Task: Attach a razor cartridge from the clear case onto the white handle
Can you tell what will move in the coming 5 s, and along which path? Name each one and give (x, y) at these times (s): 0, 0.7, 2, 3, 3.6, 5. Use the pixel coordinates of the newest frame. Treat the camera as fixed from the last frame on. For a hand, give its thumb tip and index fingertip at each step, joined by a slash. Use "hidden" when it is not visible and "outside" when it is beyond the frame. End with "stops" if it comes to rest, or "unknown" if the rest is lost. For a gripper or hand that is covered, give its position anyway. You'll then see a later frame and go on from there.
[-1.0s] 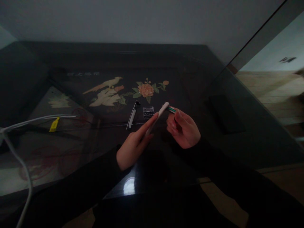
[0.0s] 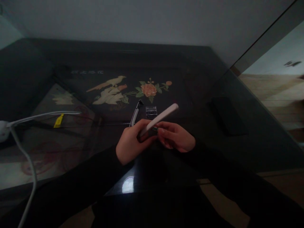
white toothbrush: (153, 123) (154, 125) (153, 125) (146, 121) (149, 124) (195, 106)
razor cartridge with green strip: (156, 128) (154, 131) (155, 131) (158, 131) (157, 134) (161, 143)
left hand: (154, 136)/(155, 127) (152, 135)/(155, 128) (152, 133)/(152, 130) (156, 133)/(159, 125) (158, 137)/(159, 134) (164, 152)/(165, 143)
right hand: (157, 129)/(153, 130) (153, 134)/(153, 132) (155, 133)/(150, 131) (159, 132)/(157, 130) (159, 134)/(156, 130) (195, 103)/(187, 111)

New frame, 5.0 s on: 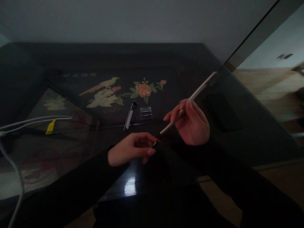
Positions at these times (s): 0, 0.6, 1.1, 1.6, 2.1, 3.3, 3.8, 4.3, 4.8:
white toothbrush: (187, 105) (164, 130) (167, 132) (156, 118) (153, 122) (154, 124) (151, 130) (152, 127) (152, 127)
razor cartridge with green strip: (155, 144) (148, 137) (148, 140) (131, 116) stops
left hand: (158, 153)/(159, 144) (148, 138)/(155, 136) (149, 142)/(157, 136) (130, 119)/(137, 112) (129, 119)/(132, 114) (131, 118)/(135, 115) (130, 117)/(136, 113) stops
right hand: (186, 103)/(179, 111) (152, 137)/(152, 134) (152, 138)/(152, 136) (159, 126)/(150, 109) (155, 129)/(147, 115) (155, 132)/(146, 117) (153, 136)/(143, 121) stops

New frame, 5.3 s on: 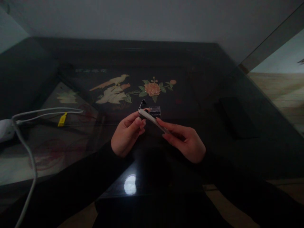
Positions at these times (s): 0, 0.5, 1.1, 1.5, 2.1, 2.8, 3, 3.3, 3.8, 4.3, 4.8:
white toothbrush: (161, 129) (165, 124) (165, 123) (165, 123) (164, 125) (162, 128) (164, 123) (164, 124) (160, 128) (164, 125) (161, 128)
right hand: (163, 137)/(155, 120) (165, 131)/(159, 116) (165, 131)/(159, 116) (166, 131)/(159, 115) (164, 133)/(158, 116) (163, 135)/(156, 119) (165, 132)/(158, 116) (164, 132)/(157, 116) (163, 137)/(154, 121) (164, 133)/(158, 117) (163, 137)/(155, 121)

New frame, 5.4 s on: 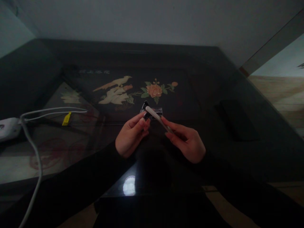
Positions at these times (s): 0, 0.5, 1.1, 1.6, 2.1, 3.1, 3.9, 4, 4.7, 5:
white toothbrush: (166, 126) (163, 129) (166, 126) (162, 131) (165, 126) (162, 131) (165, 126) (165, 127) (164, 128) (165, 125)

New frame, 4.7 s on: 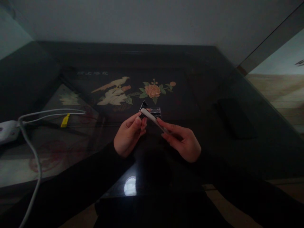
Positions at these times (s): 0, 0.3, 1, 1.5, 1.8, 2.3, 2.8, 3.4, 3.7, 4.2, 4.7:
right hand: (163, 135)/(156, 119) (164, 133)/(157, 117) (161, 141)/(153, 124) (163, 135)/(157, 118) (164, 133)/(158, 117) (160, 141)/(152, 124) (163, 134)/(157, 119) (160, 140)/(153, 124) (162, 137)/(155, 122) (164, 134)/(158, 118) (161, 141)/(153, 125)

